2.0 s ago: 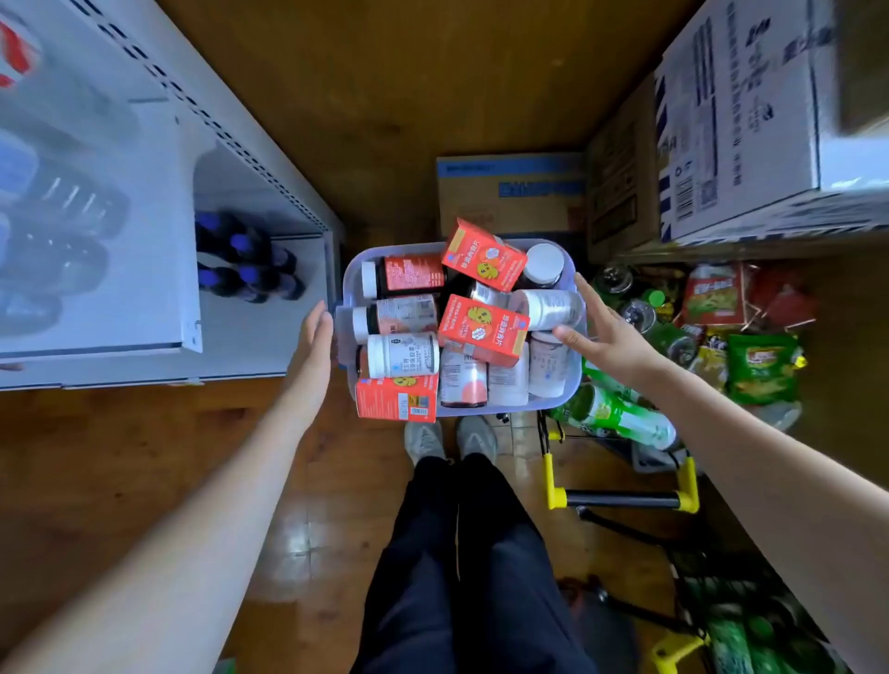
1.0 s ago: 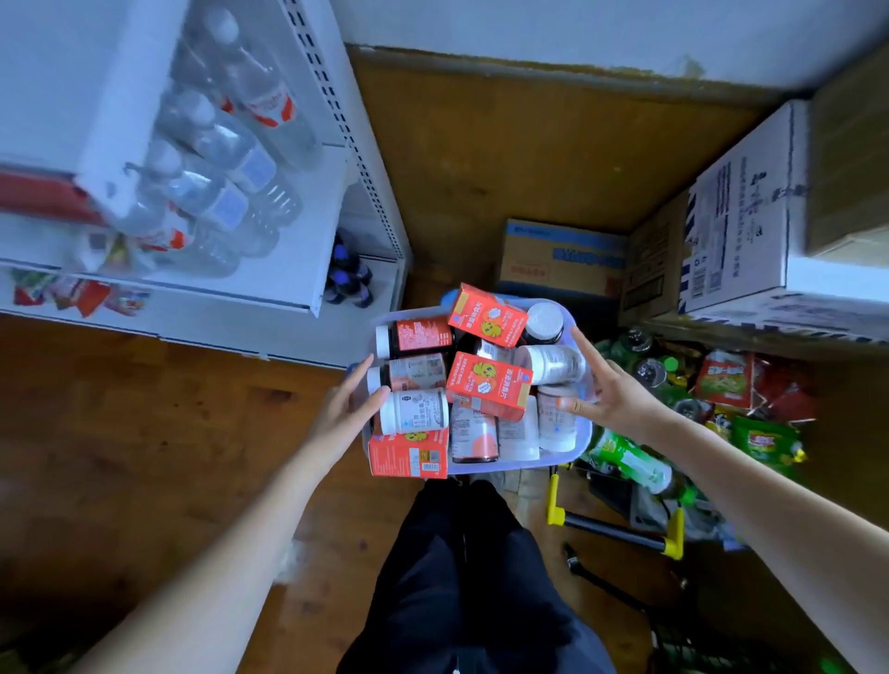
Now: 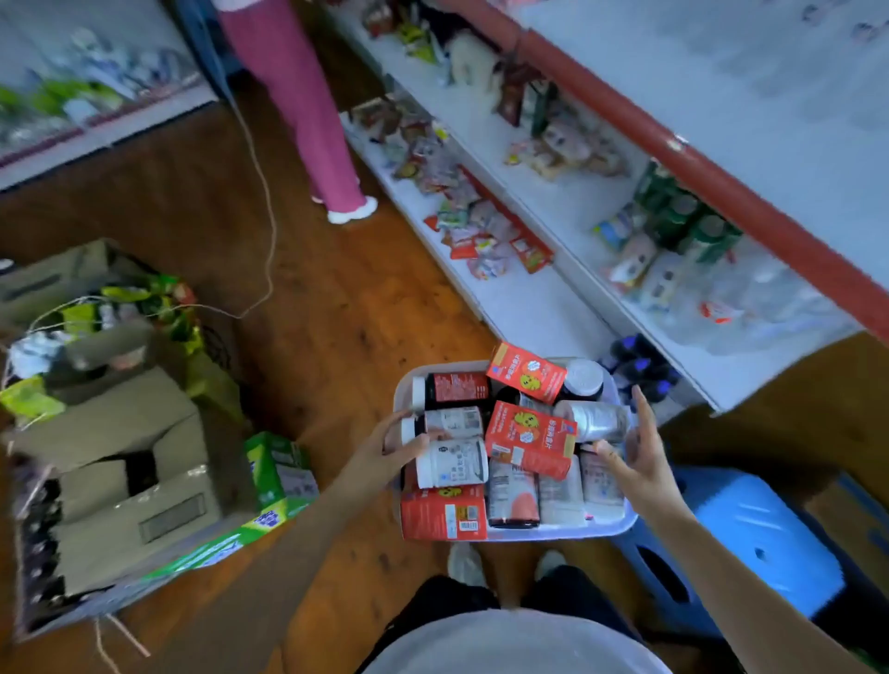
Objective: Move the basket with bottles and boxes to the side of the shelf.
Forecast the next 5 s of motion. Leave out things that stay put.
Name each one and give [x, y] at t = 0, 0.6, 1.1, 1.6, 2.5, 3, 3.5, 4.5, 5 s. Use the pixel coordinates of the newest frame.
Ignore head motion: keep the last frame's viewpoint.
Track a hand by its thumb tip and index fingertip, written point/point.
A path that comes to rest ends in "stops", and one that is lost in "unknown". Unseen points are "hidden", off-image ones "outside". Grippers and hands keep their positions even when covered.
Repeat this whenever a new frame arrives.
clear plastic basket of bottles and boxes: [514, 450] [339, 317] [242, 238] [116, 170] [44, 68] [46, 1] outside outside outside
red box with yellow cartoon: [444, 514] [287, 372] [192, 274] [62, 196] outside outside outside outside outside
white bottle with white cap: [451, 463] [278, 337] [181, 250] [55, 177] outside outside outside outside outside
red box with yellow cartoon: [531, 439] [327, 288] [218, 202] [85, 134] [17, 32] outside outside outside outside
white bottle with white cap: [592, 422] [378, 263] [265, 179] [132, 120] [58, 27] outside outside outside outside
left hand: [430, 434]/[418, 413] [255, 314]/[245, 327] [161, 244]/[158, 255] [31, 162]/[32, 179] outside outside outside outside outside
right hand: [592, 437]/[633, 387] [375, 264]/[388, 234] [257, 168]/[267, 148] [119, 107]/[144, 100] [51, 16]/[73, 15] outside outside outside outside

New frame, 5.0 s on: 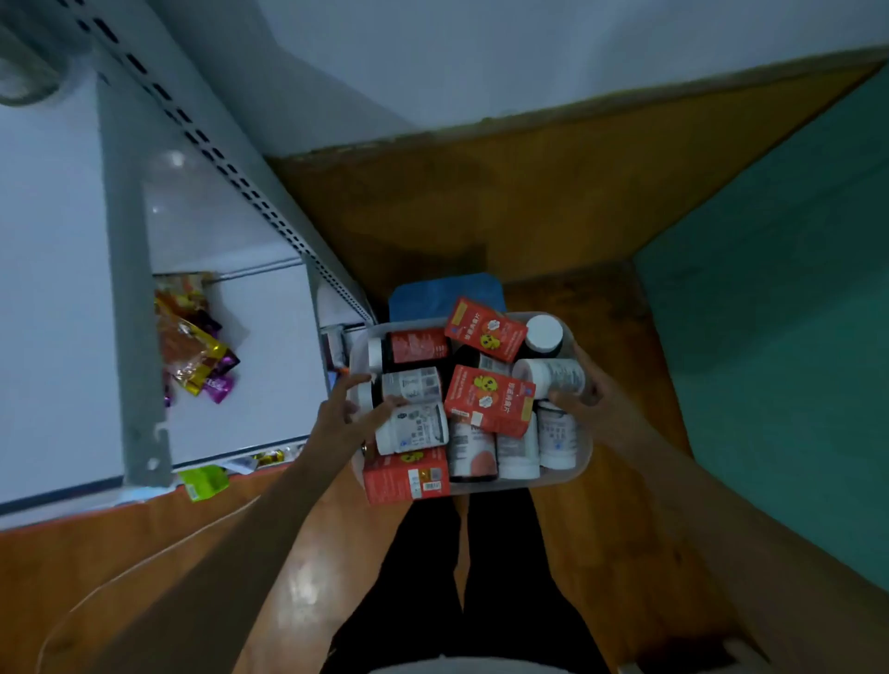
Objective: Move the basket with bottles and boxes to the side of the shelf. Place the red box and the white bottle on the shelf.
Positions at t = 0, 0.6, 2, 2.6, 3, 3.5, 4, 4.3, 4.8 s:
clear plastic basket of bottles and boxes: [469, 404] [453, 320] [452, 314] [452, 314] [452, 314] [452, 314] [452, 314] [452, 314] hidden
red box with yellow cartoon: [407, 475] [413, 370] [412, 371] [400, 385] [371, 407] outside hidden hidden hidden
white bottle with white cap: [411, 428] [412, 332] [406, 331] [397, 339] [408, 356] outside outside hidden hidden
red box with yellow cartoon: [489, 400] [468, 309] [472, 308] [472, 308] [472, 308] [472, 308] [472, 308] hidden hidden
white bottle with white cap: [550, 378] [510, 290] [512, 296] [512, 296] [512, 296] [512, 296] hidden hidden hidden
left hand: [396, 401]/[374, 384] [396, 318]/[372, 310] [390, 349]/[399, 388] [380, 382]/[377, 397] [342, 422]/[337, 429] outside unknown
right hand: [551, 399]/[555, 349] [508, 314]/[506, 269] [424, 345]/[412, 311] [411, 353]/[402, 317] [418, 377]/[413, 336] outside/[238, 627] outside outside outside

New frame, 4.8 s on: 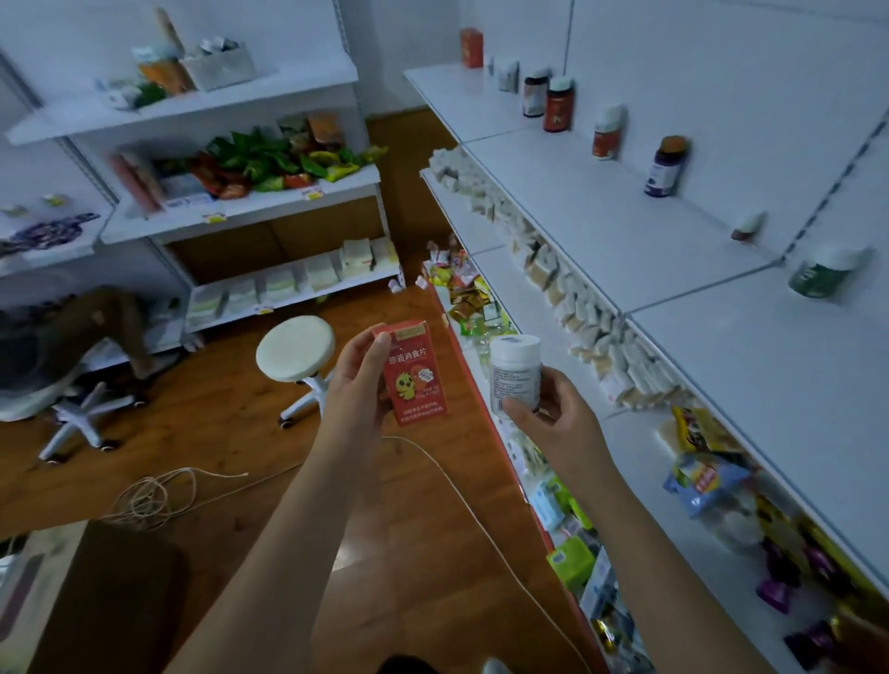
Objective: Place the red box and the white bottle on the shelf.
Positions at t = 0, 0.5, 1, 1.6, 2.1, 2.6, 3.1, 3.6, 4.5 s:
red box with yellow cartoon: [413, 372] [361, 229] [378, 145] [426, 84] [438, 72] [436, 58] [440, 65] [444, 53] [445, 38]
white bottle with white cap: [515, 374] [433, 234] [433, 150] [471, 100] [485, 86] [503, 75] stops
left hand: [387, 332]/[388, 329] [347, 205]/[351, 213] [372, 131]/[378, 137] [421, 70]/[429, 85] [442, 67]/[449, 74] [441, 64]/[453, 60] [434, 74]/[446, 70] [429, 69]/[431, 66] [453, 54]/[454, 51]
right hand: [502, 402]/[523, 368] [428, 253]/[445, 237] [425, 164]/[444, 159] [465, 118]/[476, 110] [477, 101]/[491, 93] [494, 104]/[510, 101] [435, 82]/[449, 70] [441, 70]/[454, 69] [446, 73]/[461, 72]

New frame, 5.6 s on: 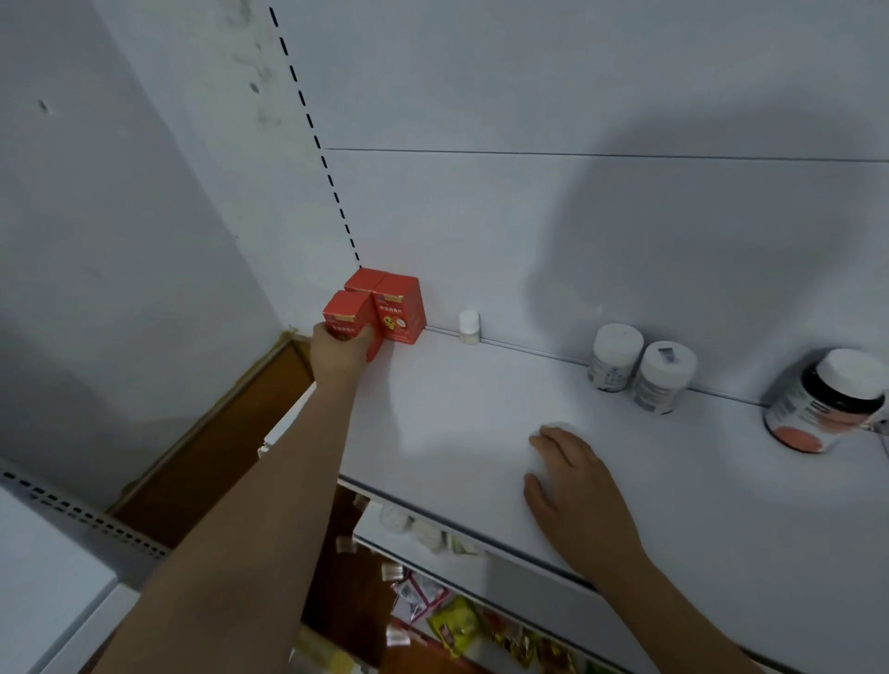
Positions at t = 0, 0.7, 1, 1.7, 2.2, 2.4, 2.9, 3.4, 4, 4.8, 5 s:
left hand: [373, 326]/[347, 326] [468, 322]/[466, 291] [807, 589]/[829, 544] unknown
right hand: [533, 481]/[536, 445] [553, 463]/[563, 426] outside unknown

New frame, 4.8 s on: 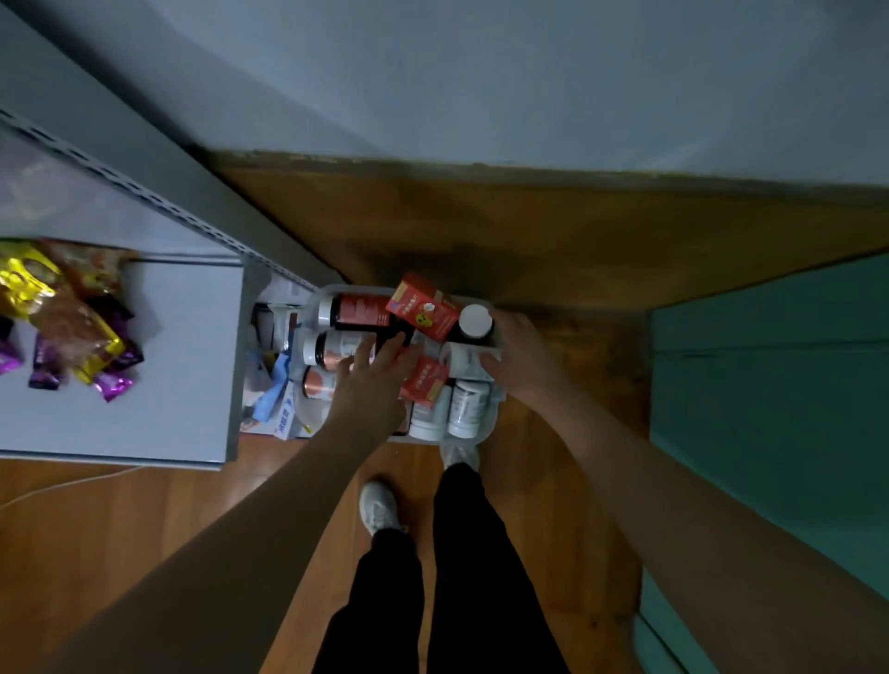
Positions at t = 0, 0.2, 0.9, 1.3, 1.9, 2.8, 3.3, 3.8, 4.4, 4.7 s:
red box with yellow cartoon: [421, 378] [423, 379] [380, 394] [262, 501] outside hidden hidden hidden hidden hidden
white bottle with white cap: [471, 361] [470, 361] [477, 352] [406, 373] outside hidden hidden hidden outside outside
left hand: [406, 398]/[415, 337] [415, 394]/[420, 348] [390, 425]/[357, 383] [292, 543]/[218, 521] unknown
right hand: [474, 353]/[482, 309] [474, 372]/[484, 331] [469, 385]/[488, 356] [364, 463]/[390, 404] unknown

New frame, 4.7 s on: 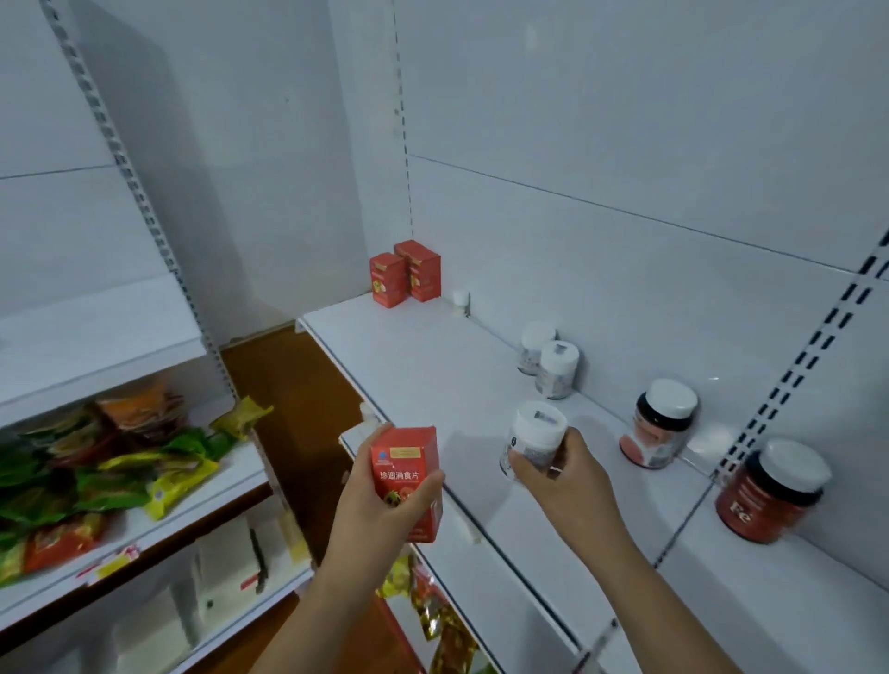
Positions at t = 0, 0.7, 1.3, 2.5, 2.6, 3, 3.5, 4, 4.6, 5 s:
red box with yellow cartoon: [407, 481] [411, 334] [406, 280] [392, 282] [392, 282] [392, 282] hidden hidden hidden hidden
white bottle with white cap: [533, 439] [504, 375] [504, 375] [504, 375] [504, 375] [504, 375] [504, 375] hidden hidden hidden
red box with yellow cartoon: [425, 274] [425, 274] [425, 274] [412, 264] [410, 266] [407, 260] hidden hidden hidden hidden
left hand: [438, 467]/[387, 418] [431, 353]/[422, 311] [357, 318]/[356, 311] [355, 315]/[356, 310] [354, 315]/[356, 310] [377, 324]/[389, 316] outside unknown
right hand: [511, 457]/[536, 436] [452, 413]/[473, 383] [390, 299]/[413, 284] [415, 257]/[429, 259] [413, 258]/[428, 265] [449, 248]/[467, 257] outside unknown

